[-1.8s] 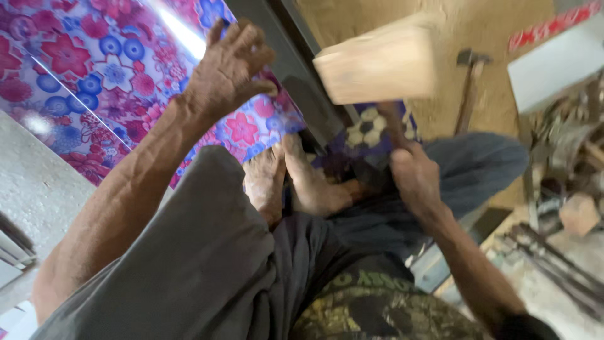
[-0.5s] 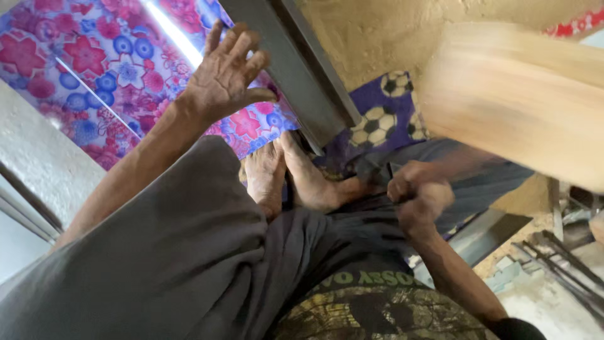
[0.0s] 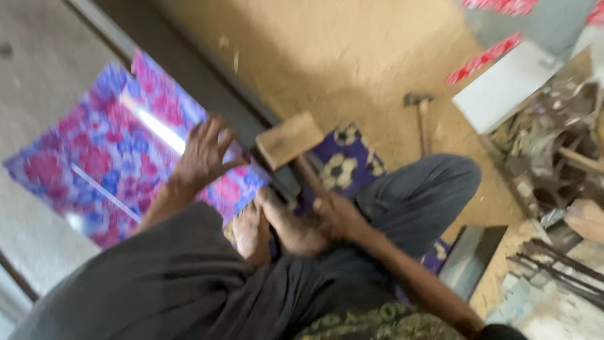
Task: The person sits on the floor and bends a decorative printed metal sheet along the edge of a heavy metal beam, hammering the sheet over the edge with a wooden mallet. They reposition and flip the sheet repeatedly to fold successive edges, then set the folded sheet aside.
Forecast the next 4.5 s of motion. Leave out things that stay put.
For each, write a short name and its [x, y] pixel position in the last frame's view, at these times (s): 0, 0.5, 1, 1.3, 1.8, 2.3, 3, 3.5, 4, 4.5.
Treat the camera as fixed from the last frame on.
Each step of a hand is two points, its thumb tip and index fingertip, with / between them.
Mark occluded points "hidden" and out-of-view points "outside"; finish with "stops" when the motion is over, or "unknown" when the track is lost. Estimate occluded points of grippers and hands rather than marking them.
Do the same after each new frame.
wooden mallet: [294, 151] [311, 147] [316, 153] [323, 138] [287, 101] [223, 32] [203, 51] outside [282, 13] outside
floral printed metal sheets: [156, 156] [156, 156] [159, 159] [158, 159] [166, 161] [172, 159] [175, 161] [170, 164] stops
left hand: [246, 165]/[235, 136] [264, 182]/[265, 163] [263, 179]/[264, 163] [265, 181]/[267, 165] [161, 87]/[132, 67] [148, 66]/[146, 57] [150, 67]/[147, 57] [148, 66]/[145, 55] [147, 65]/[144, 56] [150, 64]/[151, 64]
right hand: [319, 203]/[320, 195] [344, 199]/[337, 216] [354, 208]/[334, 228] [345, 205]/[336, 208] [278, 153]/[284, 155] [262, 95]/[265, 115] [253, 95]/[259, 115] [269, 81]/[264, 75] [265, 103]/[269, 103] [306, 55]/[287, 53]

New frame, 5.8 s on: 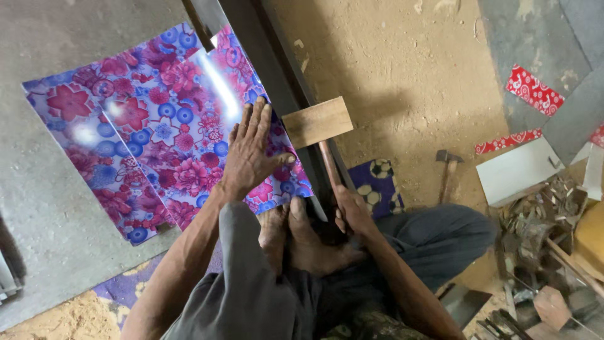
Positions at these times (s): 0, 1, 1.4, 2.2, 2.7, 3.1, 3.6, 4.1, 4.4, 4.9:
wooden mallet: [320, 134] [323, 65] [384, 98] [401, 198] [330, 113] [315, 46] [379, 73] [396, 147] [423, 171] [403, 145]
left hand: [292, 162]/[267, 108] [282, 140]/[248, 78] [281, 141]/[245, 80] [282, 140]/[246, 80] [283, 147]/[251, 81] [283, 148]/[251, 83] [281, 149]/[248, 83] [281, 150]/[249, 85] stops
right hand: [342, 188]/[338, 207] [344, 149]/[347, 151] [362, 184]/[361, 178] [379, 229]/[376, 220] [354, 177]/[348, 183] [342, 110]/[336, 119] [364, 153]/[356, 157] [374, 198]/[368, 194] [381, 217]/[369, 211] [397, 208]/[387, 214]

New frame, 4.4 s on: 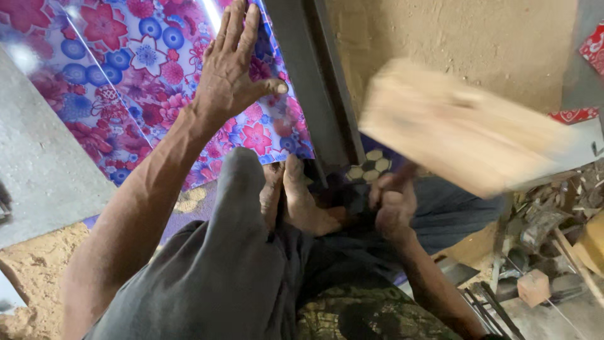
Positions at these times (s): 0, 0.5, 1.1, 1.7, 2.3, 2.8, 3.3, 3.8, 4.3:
wooden mallet: [448, 142] [433, 106] [494, 124] [495, 88] [570, 169] [377, 42] [504, 23] outside outside
floral printed metal sheets: [179, 61] [179, 60] [188, 71] [187, 70] [181, 66] [183, 62] [181, 63] [180, 58] [183, 57]
left hand: [284, 96]/[252, 5] [286, 101]/[251, 7] [295, 137]/[267, 55] [295, 139]/[269, 56] [280, 98]/[253, 3] [280, 101]/[252, 4] [282, 102]/[255, 7] stops
right hand: [387, 186]/[375, 176] [408, 178]/[394, 182] [415, 186]/[389, 195] [413, 161]/[387, 169] [533, 183]/[471, 165] [380, 129]/[369, 146] [405, 106]/[378, 120] [375, 63]/[356, 85] [429, 46]/[391, 53]

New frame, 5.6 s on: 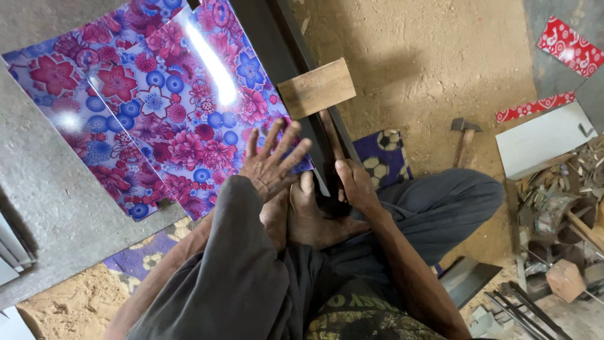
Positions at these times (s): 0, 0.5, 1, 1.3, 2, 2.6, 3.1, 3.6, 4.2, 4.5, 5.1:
floral printed metal sheets: [193, 106] [193, 106] [204, 109] [202, 108] [211, 114] [191, 107] [239, 100] [233, 97] [229, 111] [215, 106] [212, 104]
left hand: [297, 179]/[309, 143] [294, 156]/[292, 114] [194, 24]/[181, 12] [188, 23]/[173, 7] [183, 30]/[178, 28] outside/[98, 23] [220, 7]/outside [222, 4]/outside [248, 85]/[228, 57] [269, 194]/[259, 165] [258, 184]/[246, 149]
right hand: [339, 161]/[333, 170] [334, 174]/[344, 170] [339, 173]/[346, 157] [339, 172]/[345, 157] [333, 173]/[336, 157] [302, 158]/[304, 139] [335, 120]/[332, 118] [338, 120]/[346, 104] [310, 132]/[314, 133] [300, 135]/[301, 136] [293, 128]/[296, 127]

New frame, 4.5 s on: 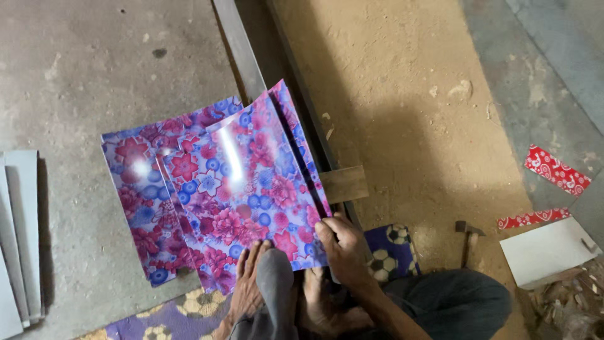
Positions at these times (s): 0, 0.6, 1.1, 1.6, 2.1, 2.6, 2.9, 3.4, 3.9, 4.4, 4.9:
floral printed metal sheets: [245, 189] [243, 186] [244, 186] [54, 175] outside stops
floral printed metal sheets: [140, 194] [140, 194] [140, 194] [140, 194] [140, 194] [202, 181] [201, 181] [198, 180] [200, 178] [192, 177] [163, 164]
left hand: [280, 276]/[275, 246] [270, 265]/[266, 230] [261, 253]/[256, 237] [12, 314]/[42, 311] [17, 314]/outside [170, 267]/[142, 258] [162, 263]/[151, 255] [156, 265]/[146, 259] [161, 267]/[149, 261] [142, 261]/[133, 261] [110, 262]/[112, 249]
right hand: [319, 225]/[319, 226] [312, 218]/[315, 217] [306, 225]/[306, 196] [325, 210]/[322, 182] [303, 228]/[300, 206] [280, 223]/[288, 203] [273, 221]/[282, 201] [271, 218]/[279, 201] [275, 211]/[278, 204] [246, 199]/[262, 211] [245, 197]/[243, 192]

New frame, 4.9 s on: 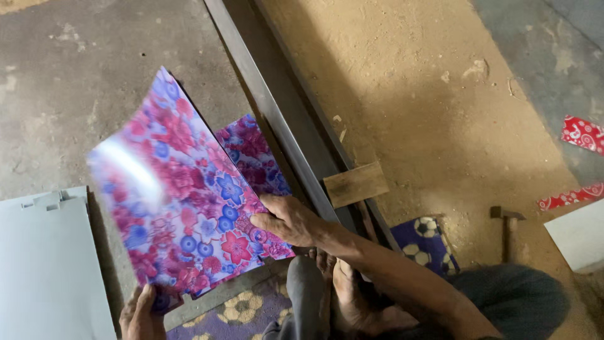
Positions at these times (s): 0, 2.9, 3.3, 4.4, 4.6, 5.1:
floral printed metal sheets: [184, 194] [340, 213] [328, 232] [284, 217] [284, 218] [399, 188]
left hand: [146, 292]/[147, 279] [225, 206]/[209, 198] [215, 228]/[182, 211] [325, 212]/[333, 186] [325, 214]/[329, 188] [323, 214]/[328, 191]
right hand: [259, 218]/[259, 213] [349, 258]/[350, 255] [353, 243]/[354, 240] [354, 245]/[357, 244] [354, 245]/[357, 243] [350, 245]/[353, 248]

